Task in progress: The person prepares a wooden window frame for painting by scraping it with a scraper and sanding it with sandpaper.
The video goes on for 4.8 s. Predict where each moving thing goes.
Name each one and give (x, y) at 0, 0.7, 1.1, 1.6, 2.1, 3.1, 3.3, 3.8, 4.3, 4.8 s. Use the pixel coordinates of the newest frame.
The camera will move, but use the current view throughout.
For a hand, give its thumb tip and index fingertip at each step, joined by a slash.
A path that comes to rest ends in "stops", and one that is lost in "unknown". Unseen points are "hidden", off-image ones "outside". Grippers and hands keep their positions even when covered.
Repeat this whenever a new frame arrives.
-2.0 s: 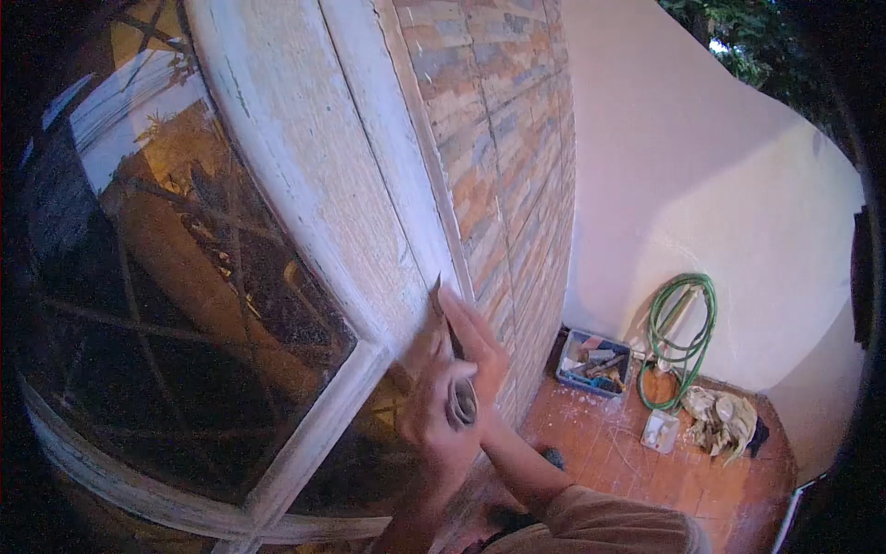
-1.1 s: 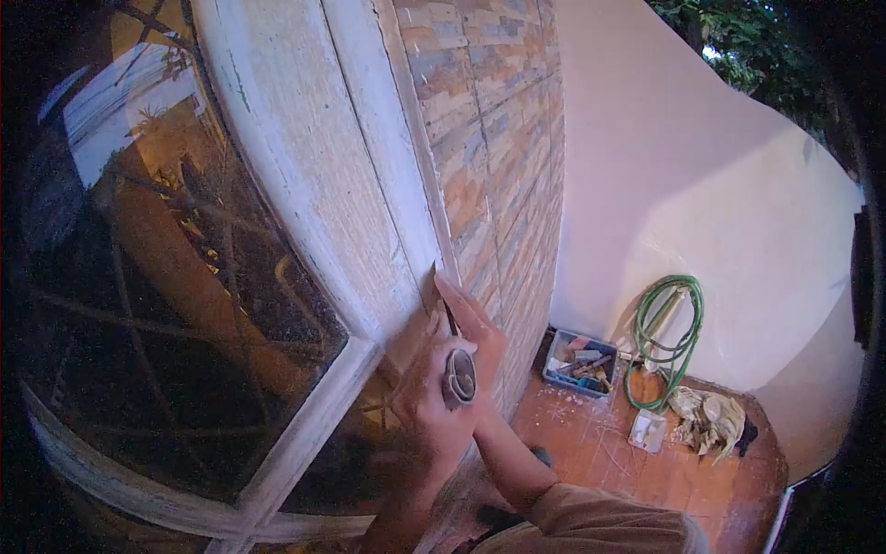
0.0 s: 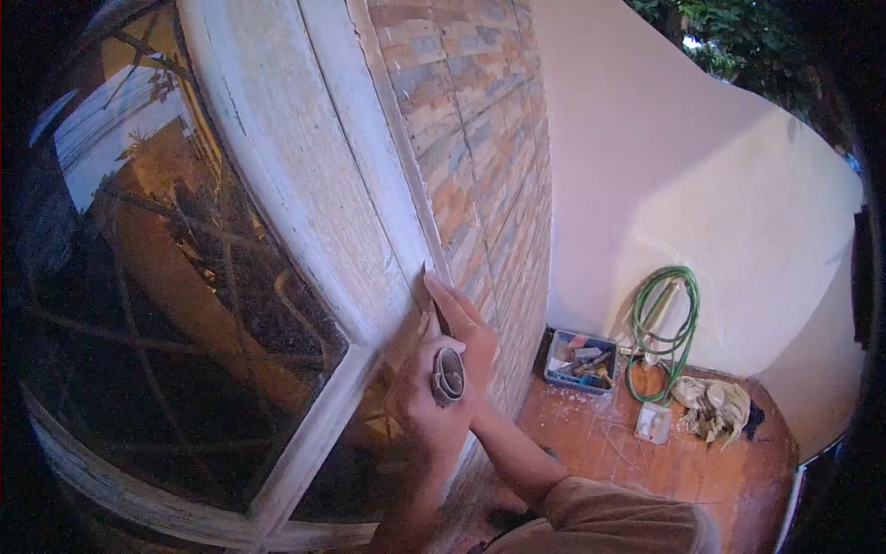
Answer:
flat metal scraper: (431, 307) (419, 332) (423, 321) (429, 302) (432, 304) (431, 310) (433, 311) (432, 309) (431, 308) (425, 313)
rolled sandpaper: (447, 375) (411, 400) (419, 386) (430, 369) (440, 368) (439, 375) (445, 376) (447, 376) (456, 378) (446, 383)
left hand: (453, 355)/(450, 347) (417, 378)/(416, 374) (438, 357)/(424, 362) (443, 339)/(431, 351) (451, 342)/(439, 353) (450, 341)/(440, 353) (458, 339)/(447, 350) (462, 347)/(448, 345) (461, 349)/(452, 356) (450, 346)/(442, 356)
right hand: (431, 323)/(435, 277) (416, 360)/(431, 310) (425, 346)/(434, 299) (430, 336)/(438, 289) (435, 335)/(440, 288) (437, 338)/(439, 293) (439, 340)/(441, 296) (440, 336)/(443, 291) (440, 335)/(437, 293) (430, 341)/(432, 295)

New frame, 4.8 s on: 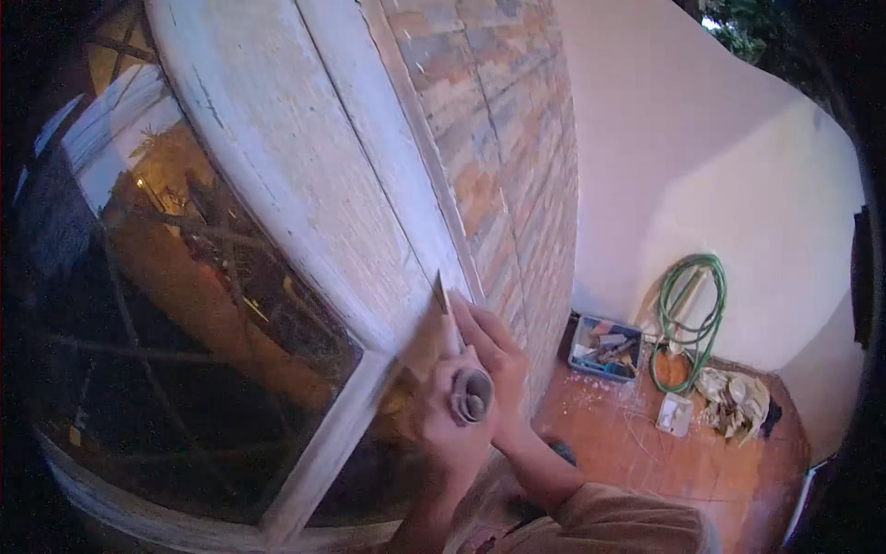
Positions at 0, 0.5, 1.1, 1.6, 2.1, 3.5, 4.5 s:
flat metal scraper: (448, 316) (517, 367) (483, 405) (548, 365) (527, 352) (450, 315) (447, 314)
rolled sandpaper: (471, 396) (455, 431) (459, 477) (517, 440) (498, 430) (464, 374) (469, 379)
left hand: (477, 355)/(468, 367) (484, 419)/(475, 414) (481, 478)/(468, 471) (537, 428)/(522, 425) (514, 400)/(495, 401) (457, 343)/(440, 347) (463, 346)/(441, 353)
right hand: (454, 345)/(456, 295) (518, 376)/(513, 358) (482, 401)/(453, 359) (563, 361)/(558, 355) (551, 339)/(528, 336) (458, 294)/(457, 303) (453, 292)/(454, 303)

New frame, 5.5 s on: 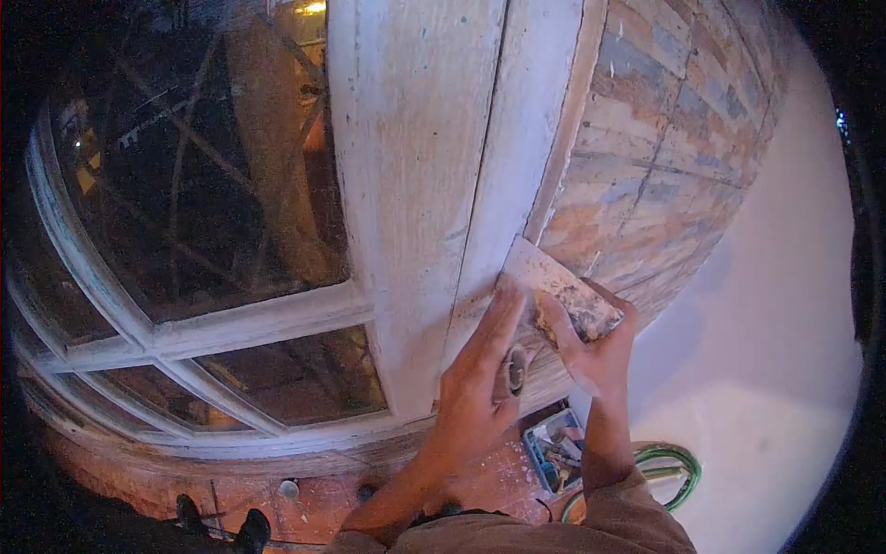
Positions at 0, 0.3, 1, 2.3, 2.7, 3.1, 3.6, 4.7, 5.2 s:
flat metal scraper: (556, 294) (558, 288) (569, 291) (527, 330) (535, 322) (545, 303) (542, 304) (547, 297) (534, 295)
rolled sandpaper: (514, 371) (528, 366) (540, 379) (443, 409) (521, 382) (548, 361) (540, 357) stops
left hand: (512, 354)/(510, 297) (514, 371)/(527, 291) (532, 367)/(532, 299) (468, 381)/(460, 345) (529, 372)/(508, 309) (555, 353)/(527, 303) (544, 358)/(525, 299) (542, 353)/(529, 296) (541, 363)/(526, 310)
right hand: (551, 302)/(555, 289) (548, 293)/(555, 279) (564, 295)/(569, 278) (533, 338)/(536, 327) (540, 330)/(530, 315) (560, 312)/(547, 294) (540, 326)/(540, 321) (551, 307)/(549, 300) (542, 317)/(534, 305)

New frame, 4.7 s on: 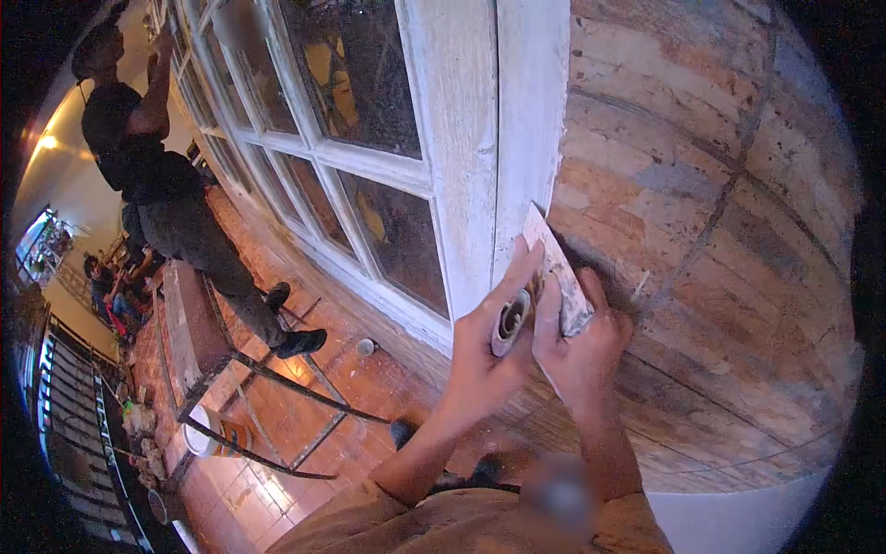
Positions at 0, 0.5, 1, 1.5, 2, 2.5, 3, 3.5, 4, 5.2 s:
flat metal scraper: (556, 271) (549, 262) (545, 274) (543, 266) (544, 266) (537, 256) (531, 252) (535, 268) (539, 271) (526, 264)
rolled sandpaper: (511, 321) (506, 317) (496, 317) (490, 315) (495, 322) (485, 315) (483, 309) (487, 318) (491, 324) (466, 306)
left hand: (520, 326)/(531, 250) (510, 331)/(522, 262) (508, 326)/(529, 260) (506, 318)/(527, 250) (507, 320)/(524, 252) (503, 320)/(514, 252) (509, 308)/(512, 249) (509, 317)/(517, 263) (513, 320)/(522, 266) (494, 304)/(512, 255)
right hand: (548, 281)/(558, 277) (539, 287)/(549, 277) (536, 289)/(545, 278) (533, 278)/(542, 288) (538, 277)/(544, 286) (526, 270)/(533, 280) (522, 270)/(529, 276) (527, 279)/(536, 289) (530, 281)/(538, 287) (520, 275)/(527, 270)

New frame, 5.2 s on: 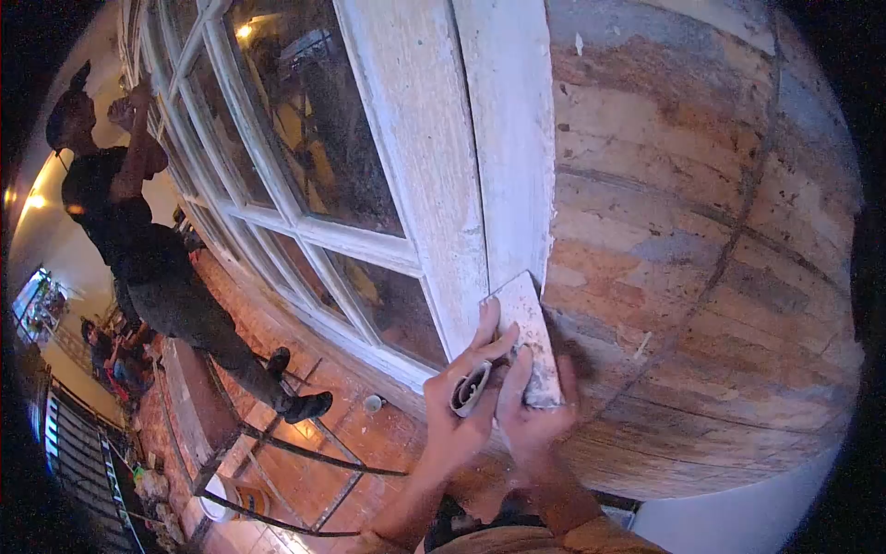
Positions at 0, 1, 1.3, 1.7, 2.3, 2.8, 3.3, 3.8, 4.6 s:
flat metal scraper: (526, 339) (529, 322) (528, 321) (530, 329) (525, 319) (527, 331) (533, 326) (543, 322) (546, 318)
rolled sandpaper: (471, 388) (474, 384) (475, 384) (472, 386) (469, 380) (476, 389) (482, 392) (491, 390) (498, 391)
left hand: (498, 380)/(510, 333) (496, 372)/(510, 323) (496, 379)/(508, 328) (496, 381)/(509, 326) (496, 370)/(503, 326) (501, 380)/(508, 335) (513, 374)/(509, 326) (518, 380)/(518, 331) (516, 384)/(522, 326)
right hand: (521, 353)/(527, 345) (524, 340)/(531, 331) (524, 336)/(528, 332) (523, 337)/(526, 334) (522, 339)/(526, 338) (522, 344)/(527, 351) (524, 341)/(531, 346) (531, 341)/(543, 346) (542, 333)/(549, 333)

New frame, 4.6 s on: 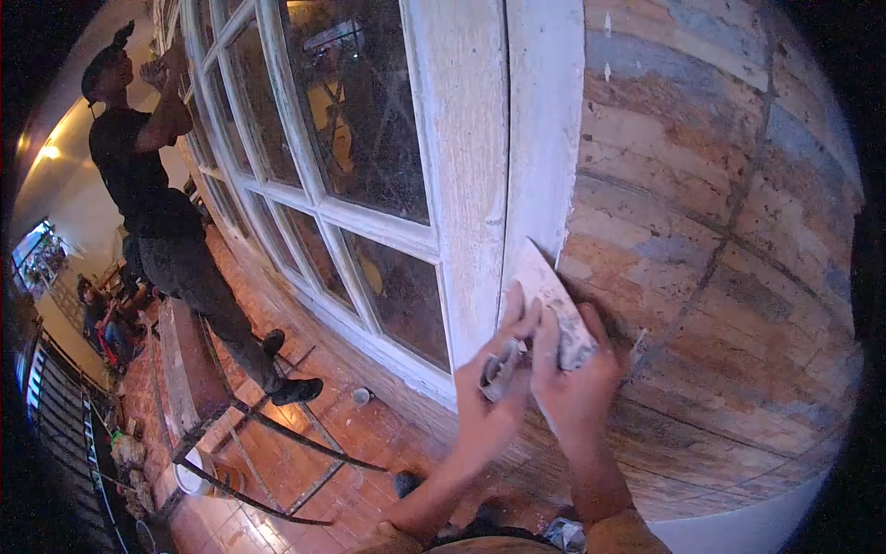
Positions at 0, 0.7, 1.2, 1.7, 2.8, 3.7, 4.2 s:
flat metal scraper: (552, 306) (563, 306) (567, 306) (552, 299) (559, 289) (558, 287) (559, 298)
rolled sandpaper: (503, 371) (509, 376) (512, 375) (485, 360) (492, 360) (508, 359) (512, 367)
left hand: (519, 366)/(530, 312) (530, 368)/(538, 316) (541, 367)/(542, 321) (520, 348)/(521, 308) (522, 345)/(510, 313) (545, 356)/(511, 316) (538, 363)/(523, 327)
right hand: (549, 319)/(554, 320) (553, 315)/(564, 313) (556, 317)/(569, 317) (546, 315)/(555, 317) (544, 309)/(572, 290) (552, 296)/(566, 291) (550, 314)/(563, 309)

